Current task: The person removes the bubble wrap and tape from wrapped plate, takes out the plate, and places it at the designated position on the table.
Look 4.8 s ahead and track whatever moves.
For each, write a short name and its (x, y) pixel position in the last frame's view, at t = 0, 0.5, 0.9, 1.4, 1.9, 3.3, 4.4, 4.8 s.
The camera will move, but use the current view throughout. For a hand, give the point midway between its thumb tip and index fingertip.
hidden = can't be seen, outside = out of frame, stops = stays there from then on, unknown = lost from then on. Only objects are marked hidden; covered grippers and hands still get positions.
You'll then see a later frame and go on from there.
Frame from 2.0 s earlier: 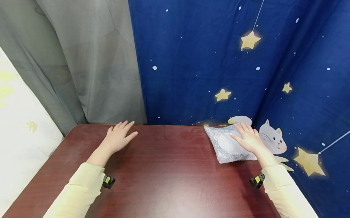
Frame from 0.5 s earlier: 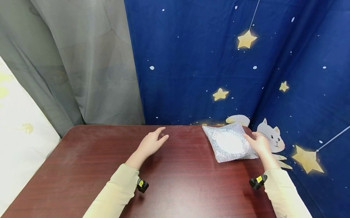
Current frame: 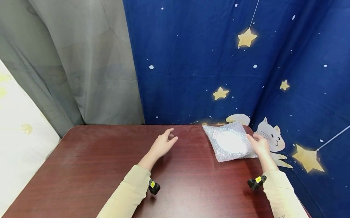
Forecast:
left hand: (172, 133) (181, 135) (188, 138) (197, 140) (202, 142) (212, 146) (211, 145) (209, 144)

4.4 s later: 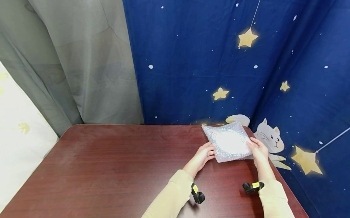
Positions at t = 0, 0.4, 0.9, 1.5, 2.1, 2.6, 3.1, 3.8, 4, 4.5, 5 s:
white plate with green lettered rim: (230, 142) (229, 142) (226, 141) (220, 140) (211, 139) (202, 142) (194, 144) (184, 146) (182, 147) (176, 150) (175, 151)
bubble wrap sheet: (229, 142) (228, 142) (225, 142) (219, 140) (211, 140) (202, 142) (193, 145) (183, 147) (181, 148) (175, 150) (174, 151)
left hand: (210, 146) (208, 144) (206, 144) (202, 142) (193, 141) (182, 143) (174, 146) (162, 148) (160, 149) (154, 153) (153, 153)
right hand: (247, 140) (247, 140) (243, 140) (237, 141) (228, 142) (218, 146) (209, 149) (198, 151) (196, 151) (190, 154) (188, 155)

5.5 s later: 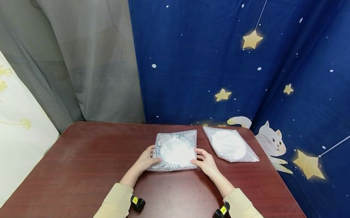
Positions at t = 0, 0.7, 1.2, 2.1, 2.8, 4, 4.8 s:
right hand: (190, 155) (189, 154) (186, 153) (176, 156) (175, 160) (173, 158) (170, 161)

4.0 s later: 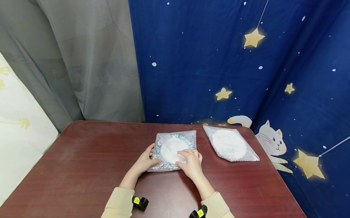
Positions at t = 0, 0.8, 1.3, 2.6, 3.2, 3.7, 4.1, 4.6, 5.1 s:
right hand: (173, 158) (170, 161) (169, 159) (179, 151) (185, 145) (188, 144) (188, 148) (188, 154) (193, 158)

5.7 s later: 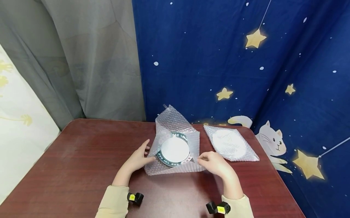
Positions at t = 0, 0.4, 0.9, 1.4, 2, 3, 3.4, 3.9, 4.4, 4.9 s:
left hand: (148, 149) (140, 144) (131, 141) (131, 145) (134, 153) (136, 159) (136, 159) (136, 156) (140, 152) (148, 149)
right hand: (195, 161) (198, 162) (199, 160) (201, 160) (202, 159) (203, 160) (202, 160) (201, 159) (200, 160) (196, 161)

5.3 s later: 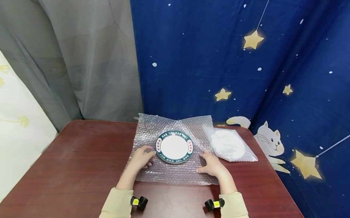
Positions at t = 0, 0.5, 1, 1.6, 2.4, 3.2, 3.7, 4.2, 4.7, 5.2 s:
white plate with green lettered rim: (174, 147) (175, 147) (174, 147) (175, 147) (173, 148) (169, 144) (162, 142) (154, 140) (144, 138) (136, 137)
left hand: (150, 150) (154, 150) (155, 150) (156, 151) (154, 152) (149, 150) (141, 147) (133, 146) (123, 145) (115, 146)

